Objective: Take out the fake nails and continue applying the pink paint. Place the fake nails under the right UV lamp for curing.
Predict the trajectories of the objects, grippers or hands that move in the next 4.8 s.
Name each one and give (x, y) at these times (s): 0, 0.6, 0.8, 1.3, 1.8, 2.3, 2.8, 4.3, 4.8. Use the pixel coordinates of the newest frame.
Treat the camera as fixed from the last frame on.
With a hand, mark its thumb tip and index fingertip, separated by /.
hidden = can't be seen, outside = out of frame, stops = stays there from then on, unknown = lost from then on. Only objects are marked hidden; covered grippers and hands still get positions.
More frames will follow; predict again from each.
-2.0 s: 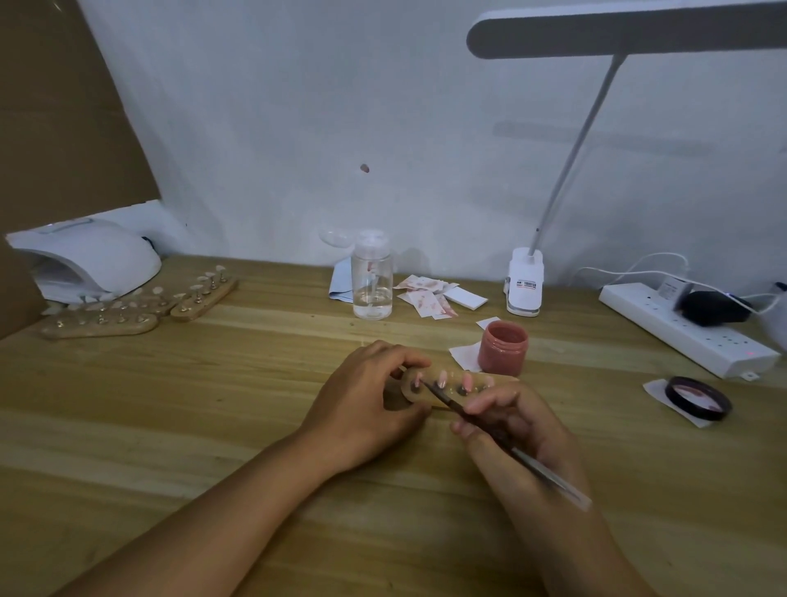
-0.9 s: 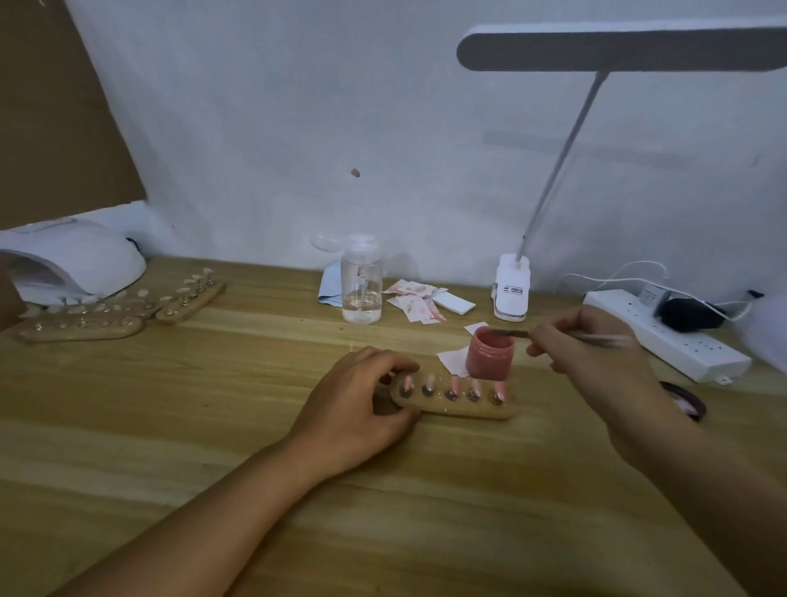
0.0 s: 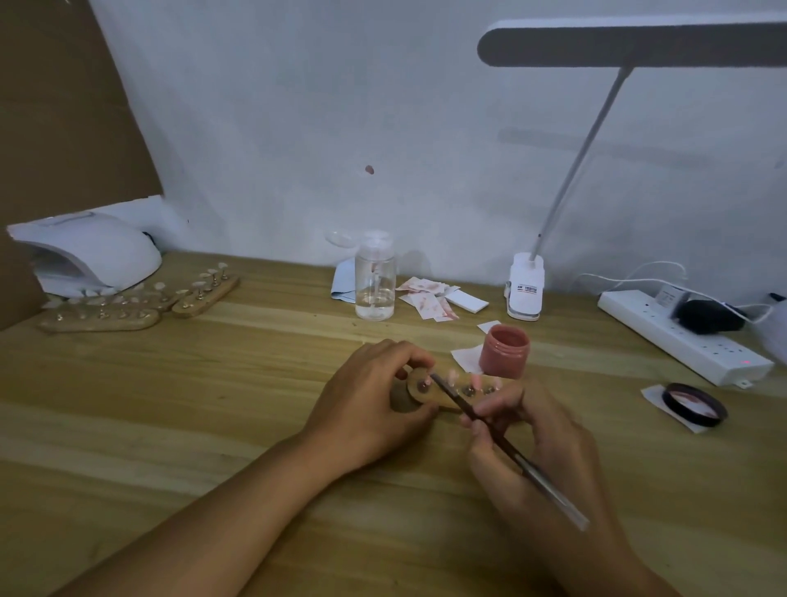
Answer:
thin nail brush: (507, 448) (509, 459) (508, 462) (507, 465) (619, 404) (569, 412) (523, 365) hidden outside
wooden stand with pink fake nails: (462, 393) (463, 392) (463, 393) (462, 392) (470, 396) (473, 406) (480, 411) outside outside
left hand: (437, 408)/(436, 366) (436, 408)/(434, 366) (437, 409)/(435, 365) (437, 409)/(435, 365) (436, 412)/(441, 367) (433, 412)/(445, 364) (424, 365)/(438, 339) unknown
right hand: (467, 431)/(471, 415) (467, 445)/(471, 426) (470, 443)/(475, 427) (475, 446)/(473, 430) (594, 359)/(569, 353) (534, 431)/(546, 391) (549, 413)/(514, 322) outside unknown

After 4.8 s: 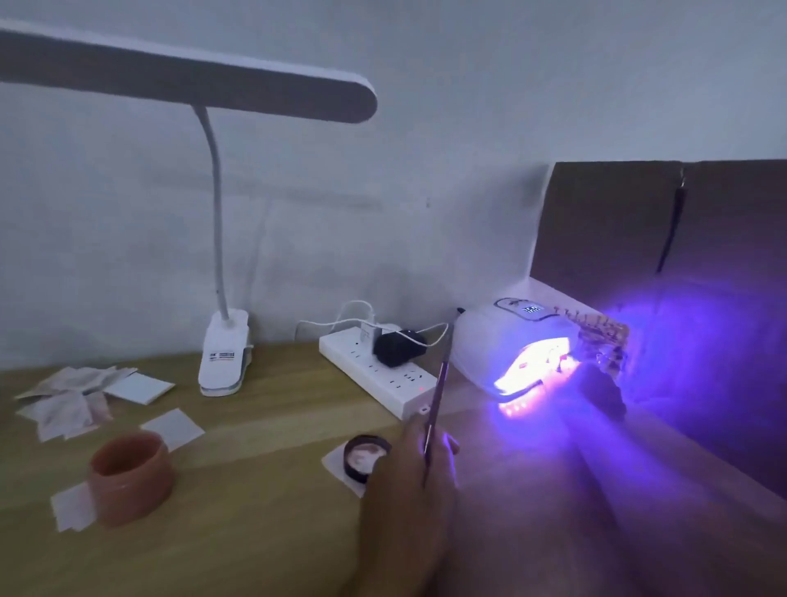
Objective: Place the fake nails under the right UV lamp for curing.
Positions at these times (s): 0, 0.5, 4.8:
wooden stand with pink fake nails: (576, 378) (545, 364) hidden
left hand: (435, 428)/(456, 446) (432, 429)/(452, 445) outside

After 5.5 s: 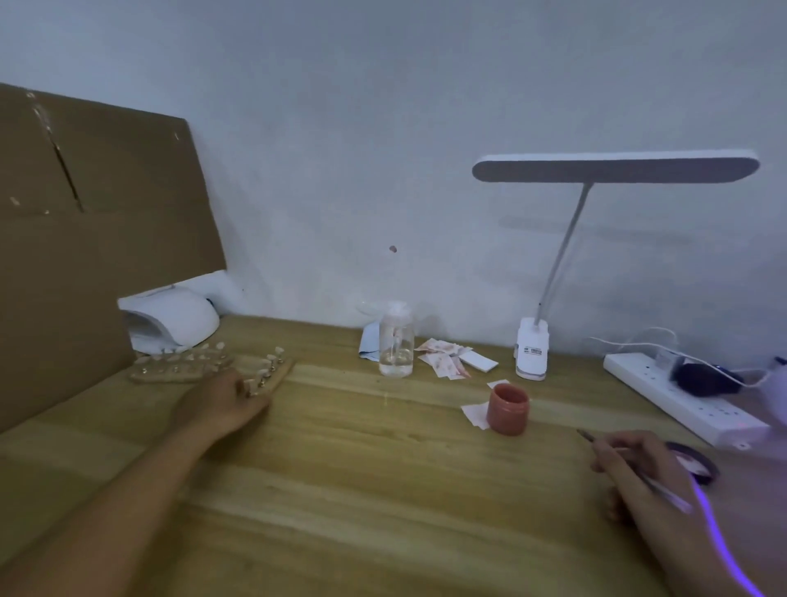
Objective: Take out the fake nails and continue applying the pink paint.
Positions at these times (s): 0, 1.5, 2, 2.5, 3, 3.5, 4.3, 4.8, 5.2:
thin nail brush: (635, 470) (593, 469) (590, 467) (580, 460) (600, 477) (610, 466) (554, 379) (589, 401) (527, 471)
wooden stand with clear fake nails: (264, 378) (514, 474) (511, 478) (509, 477) (542, 525) (527, 509) (482, 450) stops
left hand: (271, 393)/(246, 396) (488, 474)/(472, 454) (489, 470)/(485, 461) (504, 492)/(487, 460) (539, 534)/(524, 477) (505, 520)/(496, 445) (443, 447)/(445, 440) (445, 446)/(448, 446) (447, 446)/(456, 441)
right hand: (593, 446)/(601, 446) (544, 490)/(568, 442) (543, 491)/(564, 438) (546, 480)/(556, 431) (567, 491)/(576, 448) (571, 452)/(574, 437) (538, 380)/(535, 391) (570, 392)/(581, 398) (488, 458)/(493, 453)

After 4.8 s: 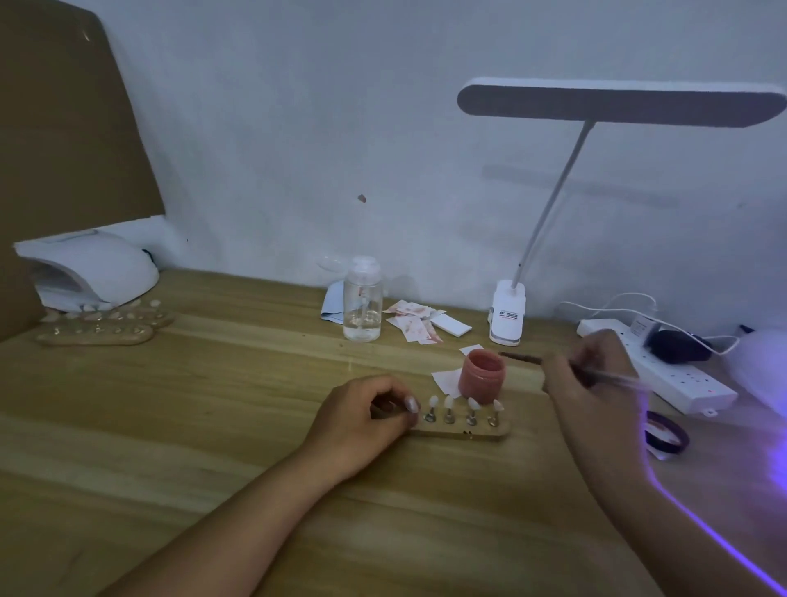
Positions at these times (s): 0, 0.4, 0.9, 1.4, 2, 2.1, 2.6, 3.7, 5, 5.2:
thin nail brush: (574, 369) (504, 446) (503, 446) (504, 444) (545, 423) (558, 385) (546, 351) (513, 443) stops
right hand: (553, 359)/(565, 366) (461, 431)/(467, 427) (457, 435)/(466, 427) (457, 429)/(463, 426) (495, 399)/(501, 383) (528, 367)/(519, 356) (536, 340)/(529, 345) (472, 421)/(474, 428) (480, 410)/(482, 422) (475, 412)/(477, 424)

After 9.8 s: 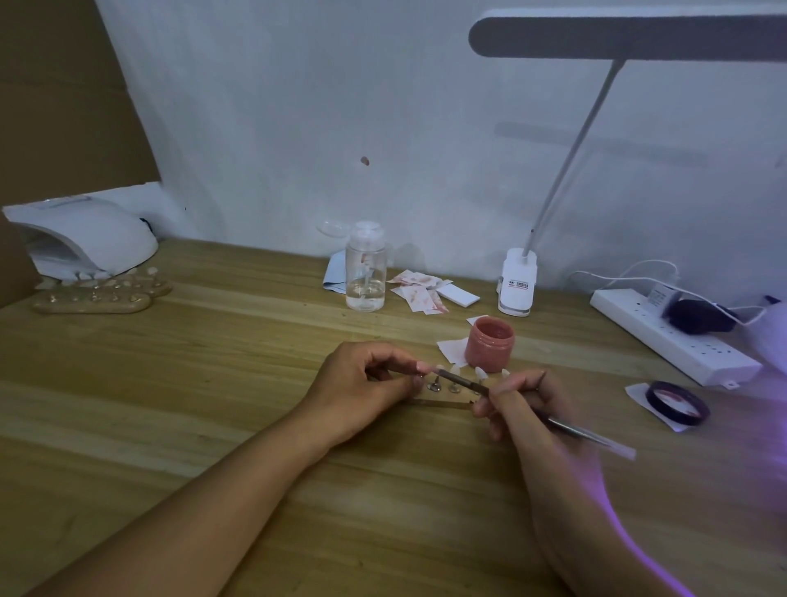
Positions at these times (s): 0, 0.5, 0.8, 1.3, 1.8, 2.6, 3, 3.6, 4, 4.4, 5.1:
thin nail brush: (532, 411) (544, 409) (572, 323) (570, 355) (526, 420) (510, 429) (516, 430) (522, 434) (565, 325) (572, 340) (530, 416)
right hand: (487, 388)/(491, 395) (501, 376)/(505, 380) (540, 305)/(531, 308) (538, 326)/(526, 325) (476, 396)/(478, 397) (456, 410)/(468, 400) (461, 409)/(471, 403) (466, 410)/(479, 407) (522, 309)/(528, 317) (530, 318)/(531, 330) (482, 380)/(491, 404)

